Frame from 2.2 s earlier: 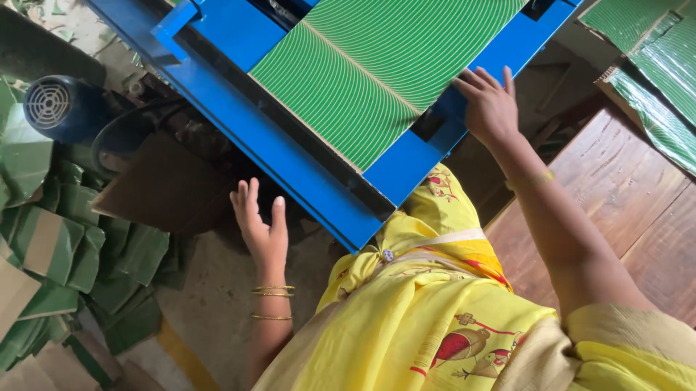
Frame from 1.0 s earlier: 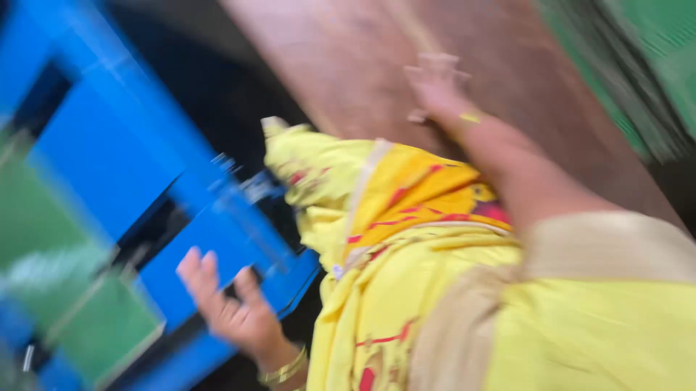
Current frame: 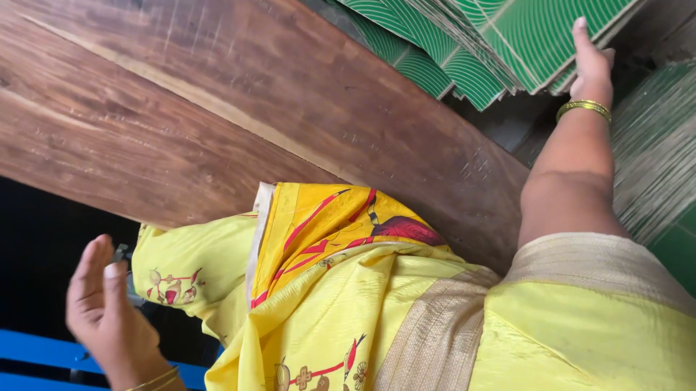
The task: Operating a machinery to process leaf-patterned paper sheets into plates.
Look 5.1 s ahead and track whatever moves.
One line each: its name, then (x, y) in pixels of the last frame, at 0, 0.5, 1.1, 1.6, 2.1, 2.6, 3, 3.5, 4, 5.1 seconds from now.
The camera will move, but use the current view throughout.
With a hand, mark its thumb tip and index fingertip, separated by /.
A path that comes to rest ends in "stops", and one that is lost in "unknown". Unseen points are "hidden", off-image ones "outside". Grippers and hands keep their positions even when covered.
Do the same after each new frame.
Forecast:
stack of green leaf-patterned sheets: (538, 24) (536, 27) (547, 20) (500, 13) (457, 40) (249, 135) (149, 166) (62, 191) (51, 146) (85, 364)
left hand: (115, 265)/(95, 246) (126, 252)/(106, 230) (131, 241)/(115, 217) (156, 227)/(142, 199) (267, 143)/(228, 116) (187, 216)/(195, 195) (94, 280)/(91, 251) (75, 325)/(66, 320) (67, 311)/(37, 326) outside
right hand: (586, 20)/(604, 45) (567, 44)/(543, 49) (579, 63)/(534, 69) (517, 69)/(499, 69) (459, 106)/(434, 100) (258, 266)/(244, 271) (280, 155)/(282, 167) (125, 338)/(127, 342) (188, 18)/outside unknown

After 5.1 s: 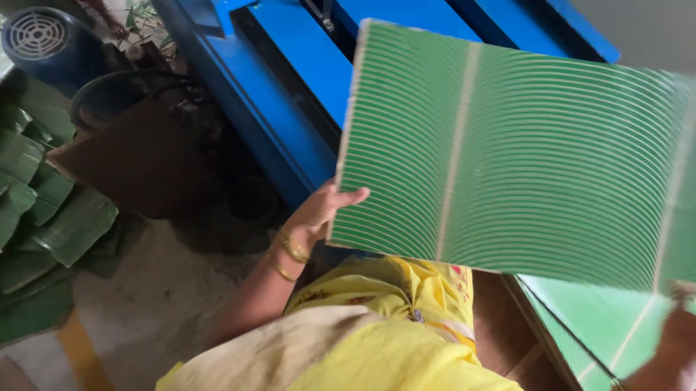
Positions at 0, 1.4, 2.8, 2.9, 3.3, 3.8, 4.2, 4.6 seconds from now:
green leaf-patterned paper sheet: (522, 163) (433, 183) (320, 44) (344, 43) stops
green leaf-patterned paper sheet: hidden hidden (567, 223) (567, 223) (589, 236) (562, 223) (410, 227) (370, 188)
left hand: (367, 191)/(375, 178) (305, 224)/(304, 168) (281, 129)/(266, 114) (307, 134)/(295, 113) (393, 156)/(396, 129) (365, 197)/(390, 166) (249, 236)/(270, 216) (234, 222)/(243, 208)

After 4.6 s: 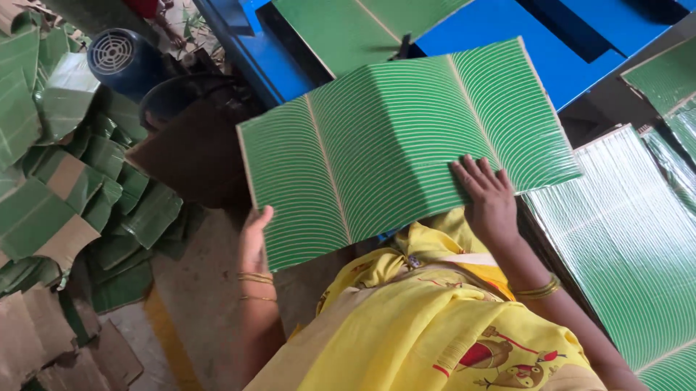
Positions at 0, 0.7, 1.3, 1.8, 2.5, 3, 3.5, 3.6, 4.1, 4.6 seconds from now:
green leaf-patterned paper sheet: (402, 147) (399, 138) (393, 137) (466, 115) (501, 124) (418, 59) (423, 35) (403, 31) (318, 13) (318, 13)
green leaf-patterned paper sheet: (620, 255) (620, 255) (620, 255) (620, 255) (620, 255) (620, 255) (620, 255) (620, 255) (620, 255) outside
left hand: (268, 208)/(274, 195) (297, 213)/(307, 214) (286, 212)/(291, 212) (325, 193)/(324, 173) (351, 222)/(337, 161) (346, 179)/(300, 137) (381, 145)/(391, 111) (371, 145)/(386, 119) (371, 117)/(382, 83) (376, 118)/(379, 100)
right hand: (470, 199)/(455, 162) (452, 199)/(434, 167) (452, 197)/(438, 164) (565, 172)/(550, 139) (628, 157)/(619, 126) (536, 72)/(519, 42) (505, 81)/(482, 55) (504, 78)/(486, 50) (515, 174)/(532, 142) (538, 172)/(549, 143)

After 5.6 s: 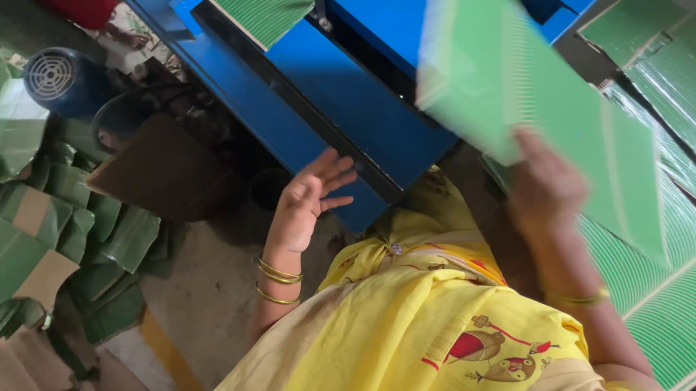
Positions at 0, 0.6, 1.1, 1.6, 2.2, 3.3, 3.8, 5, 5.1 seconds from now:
green leaf-patterned paper sheet: (544, 109) (394, 171) (409, 153) (392, 146) (379, 61) (353, 15) (310, 4) stops
green leaf-patterned paper sheet: hidden (612, 254) (612, 254) (612, 254) (612, 254) (612, 254) (588, 106) (336, 156) (344, 152)
left hand: (320, 180)/(335, 156) (240, 218)/(239, 202) (264, 201)/(248, 188) (282, 206)/(295, 211) (249, 167)/(247, 153) (329, 105)/(314, 92) (315, 125)/(304, 105) (233, 240)/(240, 232) (255, 233)/(262, 230)
right hand: (519, 167)/(512, 139) (457, 222)/(424, 184) (478, 221)/(450, 177) (462, 214)/(441, 173) (465, 103)/(449, 73) (467, 59)/(453, 33) (477, 150)/(481, 125) (455, 199)/(420, 167) (449, 200)/(417, 168)

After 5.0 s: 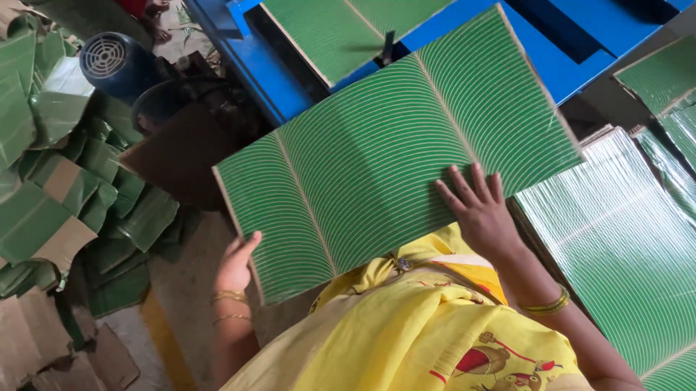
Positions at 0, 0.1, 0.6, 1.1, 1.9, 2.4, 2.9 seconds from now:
green leaf-patterned paper sheet: (386, 157) (389, 156) (383, 158) (364, 160) (487, 120) (536, 115) (583, 5)
left hand: (256, 234)/(262, 227) (275, 229)/(280, 227) (274, 242)/(278, 245) (275, 243)/(276, 246) (333, 195)/(317, 180) (349, 202)/(336, 178) (344, 204)/(328, 179)
right hand: (465, 210)/(436, 179) (459, 211)/(433, 180) (426, 231)/(405, 195) (427, 214)/(405, 181) (498, 206)/(470, 187) (555, 192)/(533, 162) (564, 59)/(538, 33)

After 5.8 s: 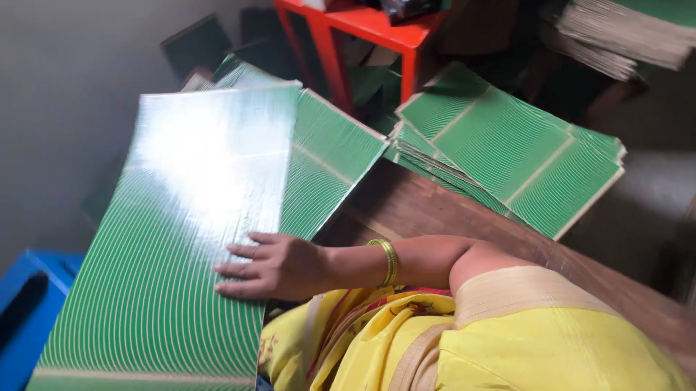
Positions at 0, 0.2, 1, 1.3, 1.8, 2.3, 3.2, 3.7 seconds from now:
green leaf-patterned paper sheet: (179, 239) (148, 326) outside outside outside outside outside outside
right hand: (246, 288)/(221, 284) (259, 275)/(231, 261) (196, 307)/(157, 334) (189, 320)/(164, 347) (150, 328)/(129, 358) (71, 361)/outside (242, 241)/(213, 250) (327, 216)/(294, 192)

